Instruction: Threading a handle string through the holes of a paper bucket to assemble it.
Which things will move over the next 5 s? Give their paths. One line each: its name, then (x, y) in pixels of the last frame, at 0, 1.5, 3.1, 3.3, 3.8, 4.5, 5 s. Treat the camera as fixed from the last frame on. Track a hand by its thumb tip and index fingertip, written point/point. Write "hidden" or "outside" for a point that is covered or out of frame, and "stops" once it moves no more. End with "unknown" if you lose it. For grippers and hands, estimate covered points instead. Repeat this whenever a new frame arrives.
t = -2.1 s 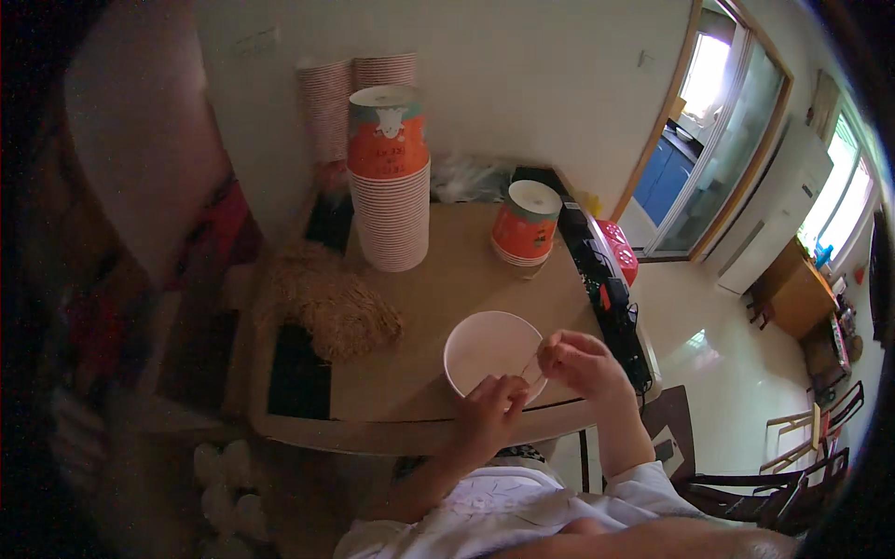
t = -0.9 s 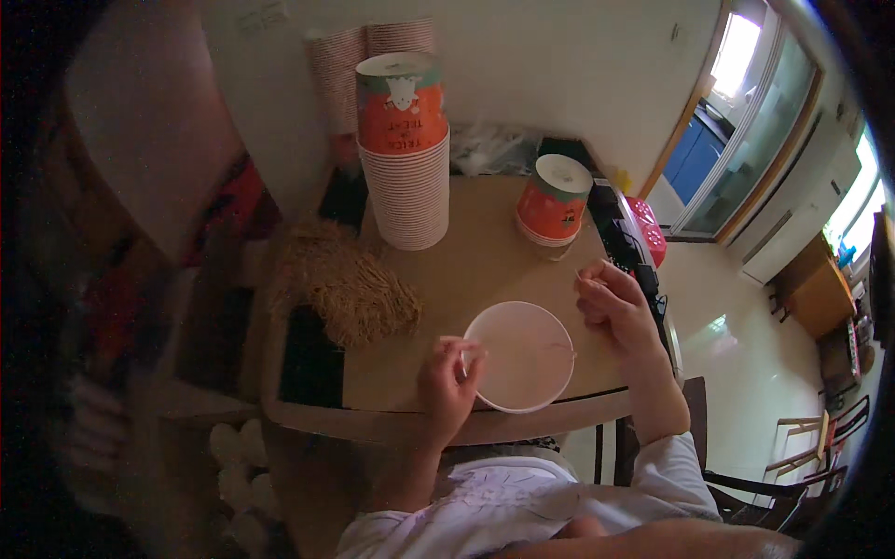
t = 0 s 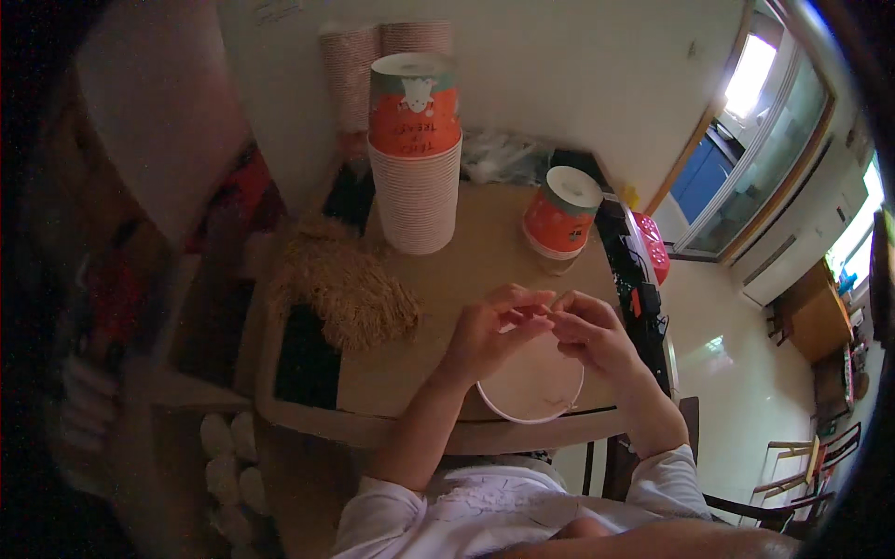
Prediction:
tan handle string: (562, 328) (500, 348) (491, 353) (490, 350) (507, 379) (516, 338) (534, 360)
left hand: (545, 322)/(549, 297) (485, 337)/(499, 328) (488, 338)/(492, 335) (486, 334)/(490, 333) (470, 319)/(479, 317) (494, 316)/(499, 318) (485, 310)/(491, 310)
right hand: (562, 312)/(559, 316) (506, 339)/(497, 342) (504, 340)/(497, 344) (509, 340)/(503, 345) (469, 341)/(465, 336) (530, 342)/(527, 338) (547, 394)/(547, 386)

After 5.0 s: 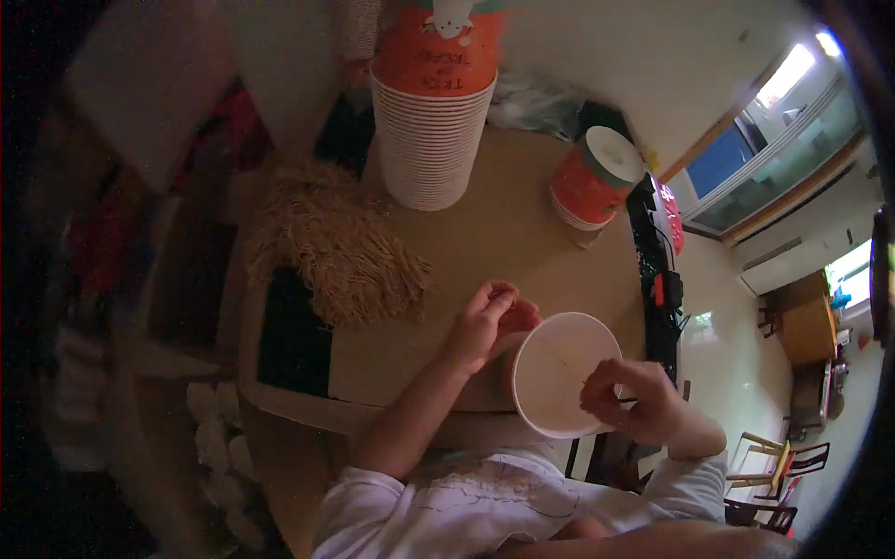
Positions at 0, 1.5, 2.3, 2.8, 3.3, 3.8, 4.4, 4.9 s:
orange paper bucket with white interior: (564, 375) (576, 372) (553, 392) stops
tan handle string: (566, 365) (561, 307) (551, 337) (548, 330) stops
left hand: (510, 291)/(517, 291) (564, 315)/(548, 306) (551, 333)/(552, 333) (549, 340)/(545, 341) (547, 338)/(541, 340) (538, 337)/(540, 328) (546, 331)/(543, 323) (542, 322)/(540, 324)
right hand: (580, 413)/(582, 406) (557, 297)/(559, 296) (554, 328)/(554, 325) (557, 325)/(552, 310) (559, 324)/(561, 321) (544, 318)/(546, 317) (554, 317)/(552, 319) (555, 319)/(552, 318)

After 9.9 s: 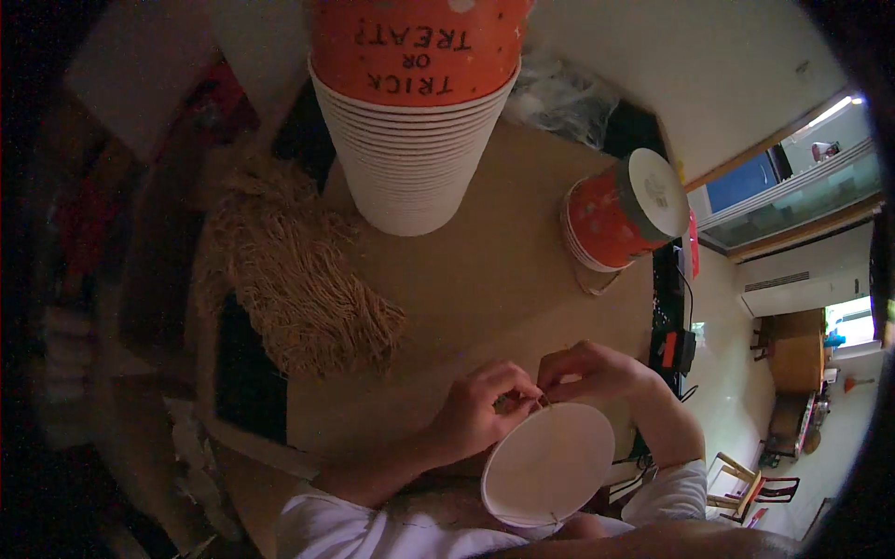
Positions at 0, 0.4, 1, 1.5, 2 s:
left hand: (531, 401)/(533, 395) (535, 397)/(534, 392) (540, 382)/(539, 389) (535, 376)/(540, 383) (540, 386)/(543, 387)
right hand: (548, 403)/(538, 397) (557, 390)/(553, 387) (560, 401)/(562, 392) (562, 390)/(565, 386) (550, 387)/(550, 379)

